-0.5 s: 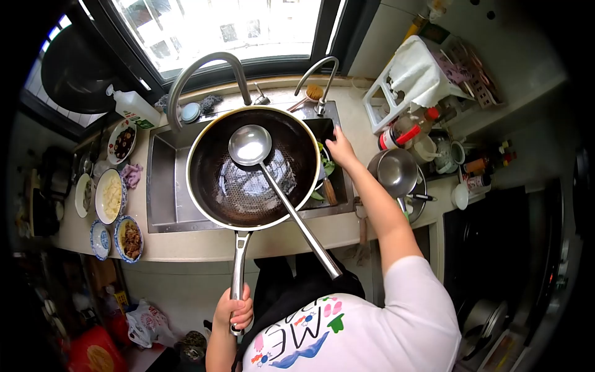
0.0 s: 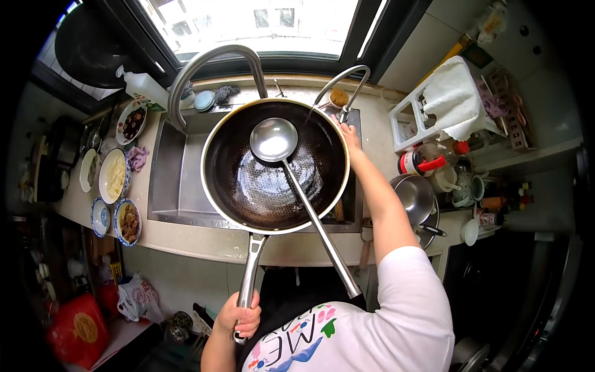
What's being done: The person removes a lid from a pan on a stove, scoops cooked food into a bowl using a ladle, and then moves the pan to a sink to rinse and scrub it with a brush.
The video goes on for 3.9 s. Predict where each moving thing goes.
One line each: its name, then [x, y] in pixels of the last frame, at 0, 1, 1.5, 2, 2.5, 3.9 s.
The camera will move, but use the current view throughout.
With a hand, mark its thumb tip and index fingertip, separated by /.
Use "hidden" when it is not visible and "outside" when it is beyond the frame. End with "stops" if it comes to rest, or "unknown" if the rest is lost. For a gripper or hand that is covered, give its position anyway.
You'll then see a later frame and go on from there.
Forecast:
dark wok with steel handle: [275, 166] [281, 204] [275, 205] [275, 206] [275, 206] [281, 187]
long steel ladle: [296, 183] [310, 233] [308, 232] [310, 237] [319, 215] [335, 208]
left hand: [251, 312]/[252, 307] [241, 310]/[243, 306] [237, 310]/[238, 306] unknown
right hand: [339, 135]/[332, 119] [340, 284]/[334, 278] [341, 279]/[335, 273] [344, 278]/[339, 275] [344, 286]/[344, 276] [358, 257]/[358, 256]

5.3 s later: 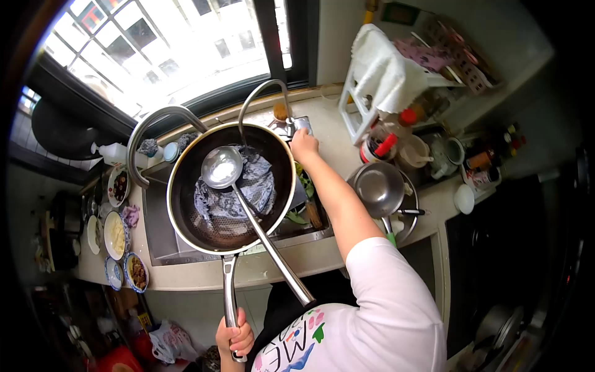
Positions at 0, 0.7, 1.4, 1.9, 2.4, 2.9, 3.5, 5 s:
dark wok with steel handle: [232, 188] [221, 196] [159, 250] [146, 246] [140, 235] [141, 232] [140, 234] [160, 224]
long steel ladle: [246, 208] [239, 212] [180, 261] [161, 253] [163, 264] [147, 244] [150, 241] [201, 254]
left hand: [234, 329]/[238, 324] [235, 332]/[237, 326] [182, 332]/[184, 330] [161, 310]/[162, 309] [162, 298]/[162, 295] [159, 295]/[159, 292] [153, 294]/[154, 292] [183, 307]/[181, 305]
right hand: [293, 141]/[300, 135] [288, 138]/[297, 145] [207, 289]/[209, 292] [173, 274]/[174, 277] [185, 285]/[188, 288] [164, 257]/[166, 260] [161, 252]/[164, 255] [234, 299]/[232, 284]

